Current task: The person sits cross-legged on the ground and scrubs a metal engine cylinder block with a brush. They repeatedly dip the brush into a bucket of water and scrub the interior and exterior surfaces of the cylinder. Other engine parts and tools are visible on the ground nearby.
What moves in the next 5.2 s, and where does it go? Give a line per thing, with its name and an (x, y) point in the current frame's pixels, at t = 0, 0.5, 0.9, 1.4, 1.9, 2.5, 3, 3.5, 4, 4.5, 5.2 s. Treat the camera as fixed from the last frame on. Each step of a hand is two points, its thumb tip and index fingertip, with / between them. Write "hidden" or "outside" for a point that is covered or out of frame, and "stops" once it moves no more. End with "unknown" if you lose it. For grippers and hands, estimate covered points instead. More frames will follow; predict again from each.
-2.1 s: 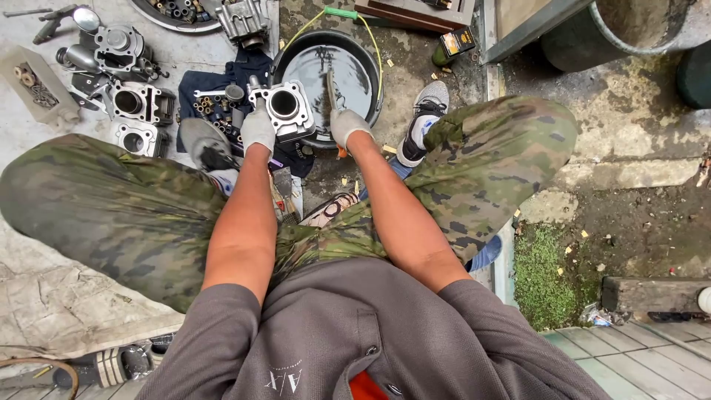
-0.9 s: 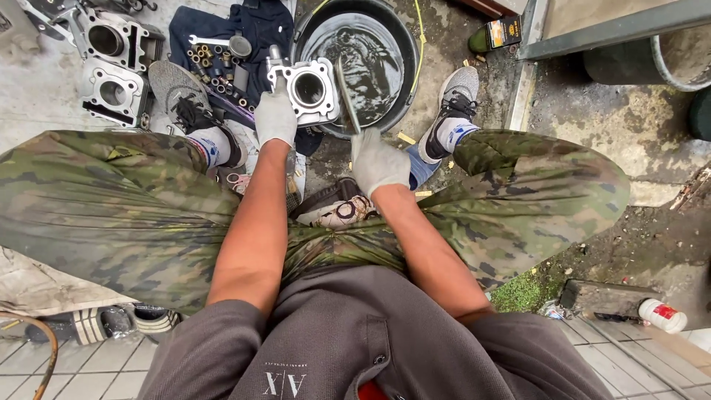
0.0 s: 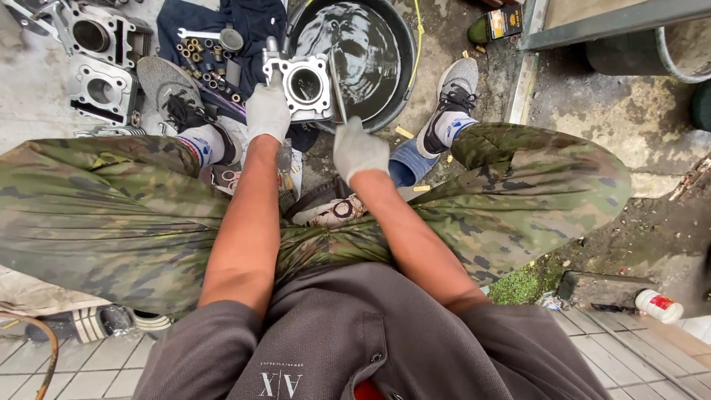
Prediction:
long-handled scrub brush: (338, 90) (337, 76) (335, 70) (340, 97) (341, 93) (340, 100) (339, 104) (342, 88) (339, 107) (339, 96) (338, 102)
left hand: (276, 101)/(273, 82) (276, 73)/(275, 94) (281, 88)/(277, 76) (276, 95)/(277, 76) (279, 93)/(282, 70) (278, 93)/(281, 69) (273, 97)/(277, 75) stops
right hand: (340, 135)/(347, 142) (343, 122)/(352, 127) (342, 113)/(350, 120) (346, 136)/(354, 144) (345, 132)/(352, 142) (348, 139)/(354, 145) (343, 147)/(350, 154) (343, 133)/(347, 139) (344, 154)/(349, 160) (343, 133)/(348, 137) (346, 143)/(352, 146)

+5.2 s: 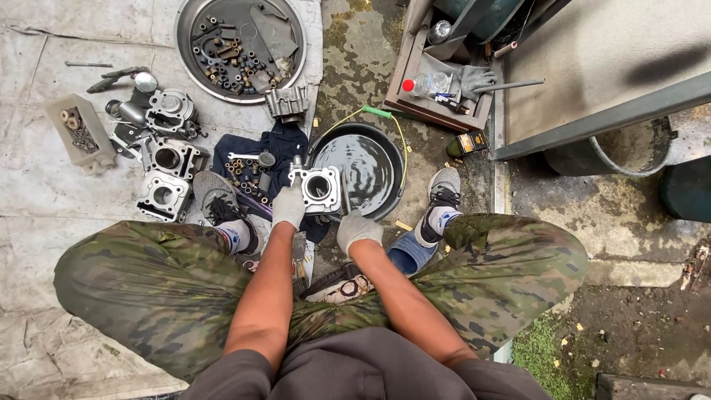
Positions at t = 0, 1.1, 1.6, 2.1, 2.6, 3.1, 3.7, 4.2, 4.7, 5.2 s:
long-handled scrub brush: (345, 192) (348, 192) (349, 182) (345, 189) (348, 184) (347, 192) (348, 178) (349, 179) (344, 183) (344, 189)
right hand: (352, 223)/(357, 227) (352, 217)/(356, 224) (352, 207)/(357, 212) (349, 213)/(354, 219) (351, 209)/(355, 214) (355, 222)/(359, 228) (350, 209)/(355, 215) (354, 215)/(358, 221) (346, 209)/(354, 219) (346, 222)/(353, 228)

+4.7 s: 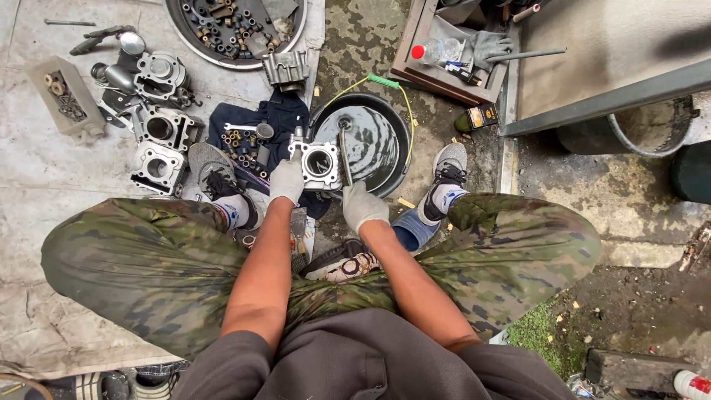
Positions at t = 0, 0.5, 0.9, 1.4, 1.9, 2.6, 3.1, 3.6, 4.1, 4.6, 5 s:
long-handled scrub brush: (345, 160) (345, 167) (343, 169) (343, 152) (343, 154) (347, 150) (343, 164) (338, 151) stops
right hand: (348, 188)/(355, 198) (348, 201)/(354, 208) (346, 205)/(353, 210) (340, 182)/(348, 189) (346, 189)/(352, 196) (346, 180)/(353, 188) (346, 195)/(354, 202) (340, 184)/(347, 191) (344, 183)/(352, 192) (338, 181)/(346, 188) (335, 185)/(344, 194)

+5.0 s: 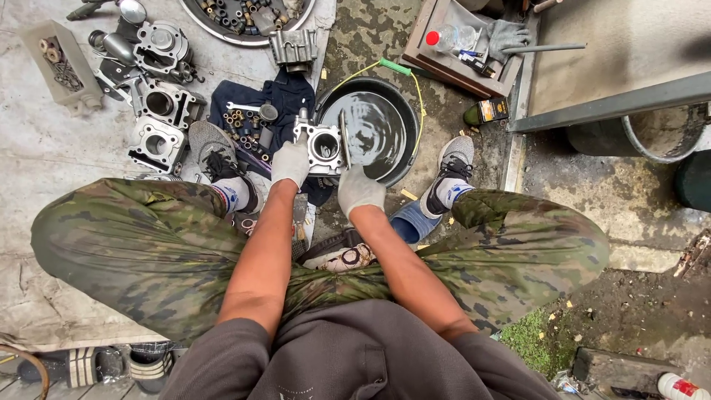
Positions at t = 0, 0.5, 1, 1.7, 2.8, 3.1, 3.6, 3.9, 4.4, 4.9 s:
left hand: (298, 153)/(302, 137) (297, 151)/(300, 132) (298, 149)/(302, 131) (295, 150)/(298, 137) (299, 148)/(303, 132) (299, 149)/(303, 132) (306, 130)/(298, 136) (301, 143)/(305, 131) stops
right hand: (341, 174)/(349, 183) (348, 183)/(355, 191) (343, 181)/(350, 191) (346, 179)/(353, 185) (345, 180)/(353, 189) (344, 178)/(351, 187) (345, 170)/(351, 178) (348, 174)/(356, 178) (355, 171)/(360, 179) (354, 180)/(360, 188)

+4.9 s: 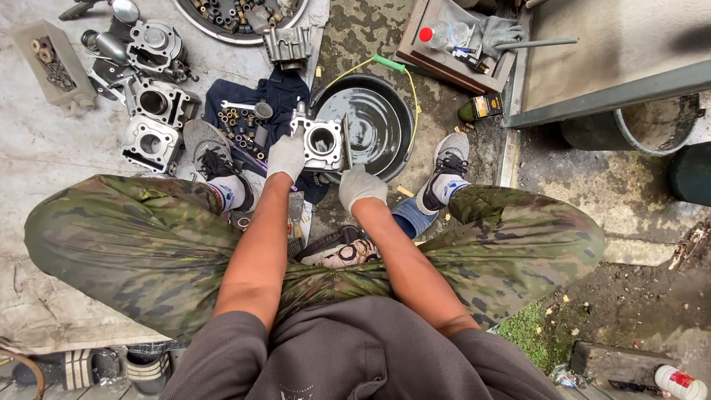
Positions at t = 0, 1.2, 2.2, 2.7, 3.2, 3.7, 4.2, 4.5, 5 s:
long-handled scrub brush: (348, 143) (348, 129) (350, 129) (349, 130) (349, 129) (346, 143) (347, 139) (348, 141) (350, 135)
right hand: (350, 175)/(355, 183) (351, 159)/(357, 168) (351, 159)/(357, 167) (353, 158)/(359, 167) (352, 159)/(358, 167) (348, 172)/(356, 181) (345, 172)/(353, 180) (347, 172)/(355, 180) (351, 168)/(356, 175)

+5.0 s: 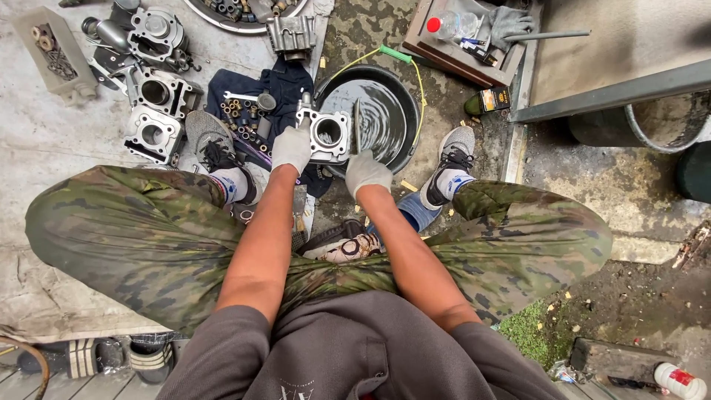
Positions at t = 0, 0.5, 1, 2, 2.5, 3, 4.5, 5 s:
right hand: (357, 161)/(362, 168) (358, 166)/(364, 175) (356, 167)/(365, 173) (364, 168)/(371, 176) (347, 171)/(357, 179) (349, 161)/(357, 169) (353, 162)/(360, 169) (356, 177)/(362, 184)

